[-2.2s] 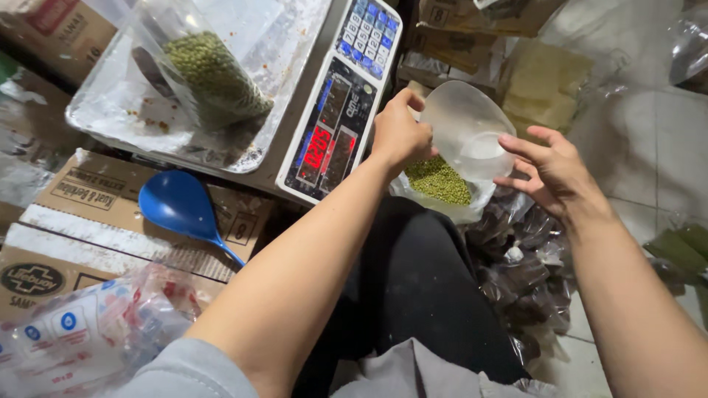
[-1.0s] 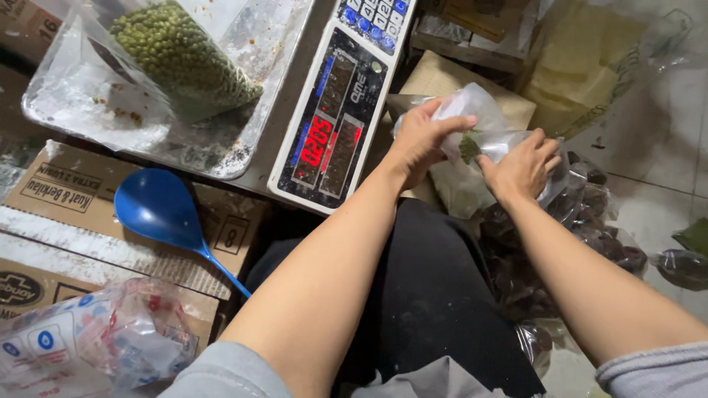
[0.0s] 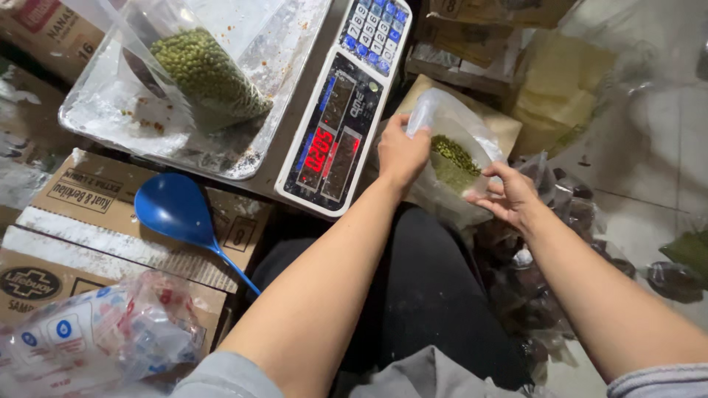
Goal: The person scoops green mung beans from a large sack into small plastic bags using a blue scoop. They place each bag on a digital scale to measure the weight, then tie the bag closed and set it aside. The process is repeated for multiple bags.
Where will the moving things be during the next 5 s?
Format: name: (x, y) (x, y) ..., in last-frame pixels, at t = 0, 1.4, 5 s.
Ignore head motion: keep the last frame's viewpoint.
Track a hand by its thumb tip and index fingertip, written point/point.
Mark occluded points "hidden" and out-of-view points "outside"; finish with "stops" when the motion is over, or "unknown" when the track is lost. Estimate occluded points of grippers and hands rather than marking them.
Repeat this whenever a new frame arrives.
translucent plastic scoop cup: (459, 164) outside outside
small clear bag of mung beans: (205, 72) (218, 112) (191, 95)
large white plastic sack of mung beans: (448, 155) (425, 197) (425, 197)
left hand: (424, 129)/(412, 117) outside (84, 24)/(30, 6)
right hand: (488, 171)/(483, 171) outside outside

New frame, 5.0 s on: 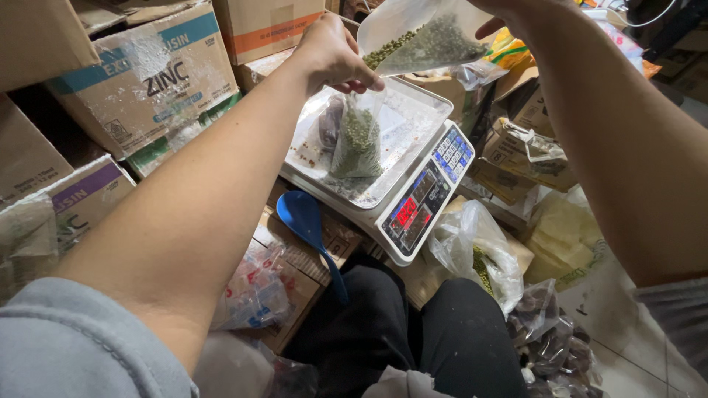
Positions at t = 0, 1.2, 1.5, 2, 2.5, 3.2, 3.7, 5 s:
translucent plastic scoop cup: (426, 39) (430, 57) (431, 74) (450, 82) (426, 114) (221, 186) (221, 210) (217, 205)
blue plastic spoon: (308, 227) (308, 227) (308, 227) (308, 227) (308, 227) (305, 232) (305, 226) (387, 70)
left hand: (378, 85)/(358, 72) (377, 83)/(352, 55) (375, 71)/(352, 54) (357, 41)/(342, 55) (326, 64)/(334, 88) (155, 161)/(154, 186) (183, 177)/(160, 190) (359, 124)/(312, 71)
right hand: (443, 3)/outside (458, 28)/(486, 9) (468, 43)/(481, 47) (493, 50)/(505, 58) (474, 87)/(462, 96) (313, 266)/(337, 245) (324, 261)/(333, 253) (424, 53)/(428, 40)

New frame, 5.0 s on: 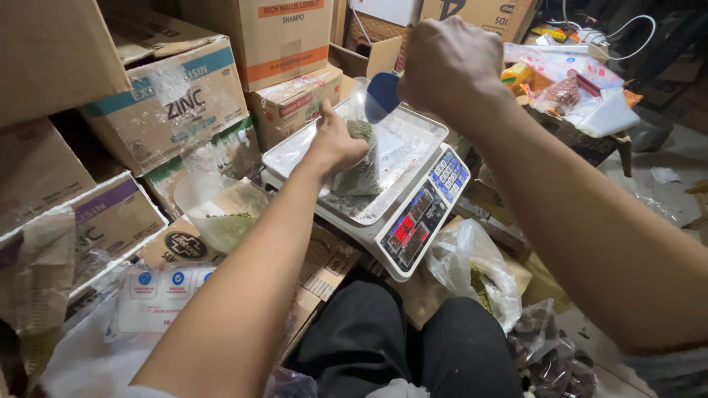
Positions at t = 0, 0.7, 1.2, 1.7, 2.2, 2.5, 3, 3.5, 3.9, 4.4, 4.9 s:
blue plastic spoon: (384, 95) (384, 129) (400, 127) (411, 106) (409, 102) (367, 101) (255, 202) (267, 204) stops
left hand: (359, 143)/(316, 95) (370, 149)/(335, 107) (368, 153)/(336, 109) (369, 157)/(336, 112) (361, 162)/(328, 118) (352, 185)/(320, 143) (343, 209)/(325, 178) (350, 201)/(334, 172) (350, 189)/(322, 154) (361, 178)/(338, 139) (365, 176)/(343, 136)
right hand: (416, 80)/(420, 70) (419, 128)/(423, 140) (444, 135)/(446, 149) (462, 117)/(467, 130) (460, 113)/(466, 127) (424, 107)/(422, 113) (285, 191)/(292, 190) (294, 172)/(299, 165) (388, 92)/(385, 79) (368, 119)/(358, 112) (359, 138)/(362, 135)

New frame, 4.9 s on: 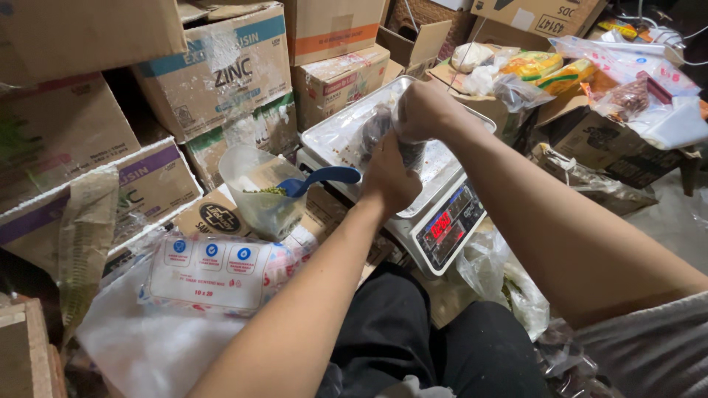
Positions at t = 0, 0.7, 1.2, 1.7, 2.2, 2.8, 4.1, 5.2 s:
small clear bag of mung beans: (409, 144) (406, 137) (399, 157) (406, 145) (407, 139) (429, 122) (400, 152) (409, 150)
left hand: (407, 167)/(389, 124) (399, 170)/(380, 131) (397, 181)/(369, 145) (408, 199)/(376, 163) (414, 196)/(386, 167) (439, 139)/(410, 91) (412, 88)/(400, 75) (394, 104)/(390, 125)
right hand: (404, 127)/(408, 124) (424, 86)/(424, 80) (275, 125)/(277, 123) (274, 154)/(275, 158) (301, 130)/(293, 128) (468, 107)/(462, 96) (451, 93)/(449, 80) (417, 103)/(418, 97)

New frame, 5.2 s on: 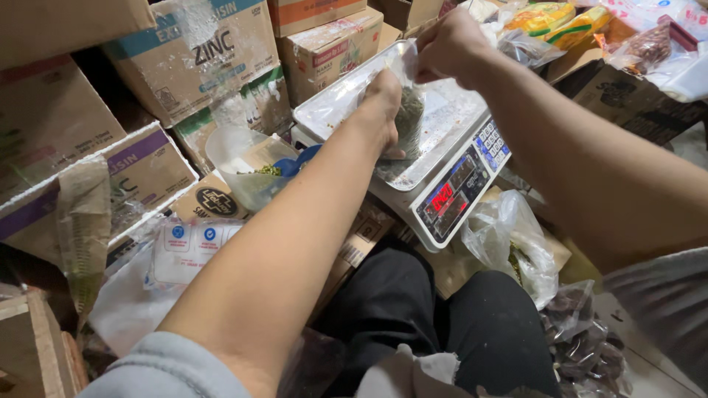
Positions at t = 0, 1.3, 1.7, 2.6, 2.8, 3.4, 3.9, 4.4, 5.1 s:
small clear bag of mung beans: (406, 116) (401, 114) (405, 113) (410, 123) (400, 122) (402, 117) (412, 90) (407, 97) (400, 120)
left hand: (387, 67)/(386, 91) (389, 136)/(365, 131) (394, 136)/(374, 133) (402, 23)/(373, 21) (426, 17)/outside (409, 42)/(397, 31) (418, 7)/(403, 13) (412, 11)/(396, 21) (402, 19)/(384, 52)
right hand: (412, 64)/(413, 57) (269, 142)/(257, 147) (270, 141)/(254, 142) (454, 31)/(455, 23) (439, 48)/(446, 41) (433, 72)/(438, 73) (458, 22)/(457, 30) (454, 24)/(452, 34) (455, 42)/(454, 47)

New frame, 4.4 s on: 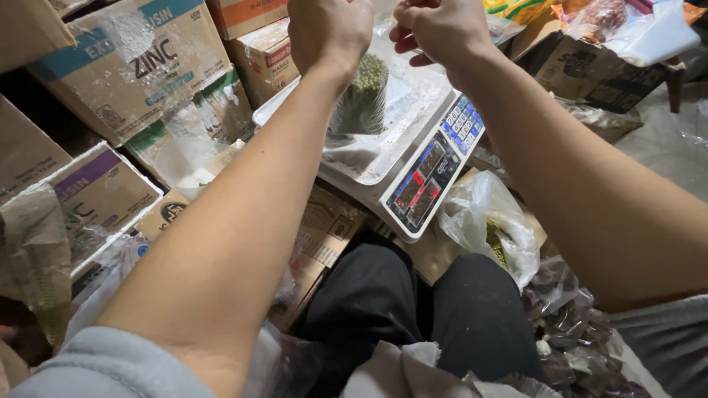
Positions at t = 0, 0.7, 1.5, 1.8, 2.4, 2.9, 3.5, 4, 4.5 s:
small clear bag of mung beans: (362, 91) (360, 114) (360, 114) (360, 114) (357, 121) (353, 123) (336, 123) stops
left hand: outside/(339, 12) (344, 9)/(333, 45) (300, 27)/(307, 45) (326, 65)/(323, 71) (347, 103)/(326, 73) (351, 106)/(321, 74) (331, 68)/(303, 51) (213, 105)/(217, 102) (169, 104)/(157, 95)
right hand: (399, 10)/(399, 19) (402, 28)/(404, 33) (410, 13)/(412, 7) (366, 24)/(359, 22) (373, 91)/(365, 80) (370, 79)/(369, 72) (374, 11)/(372, 5) (230, 83)/(227, 75) (231, 170)/(247, 155)

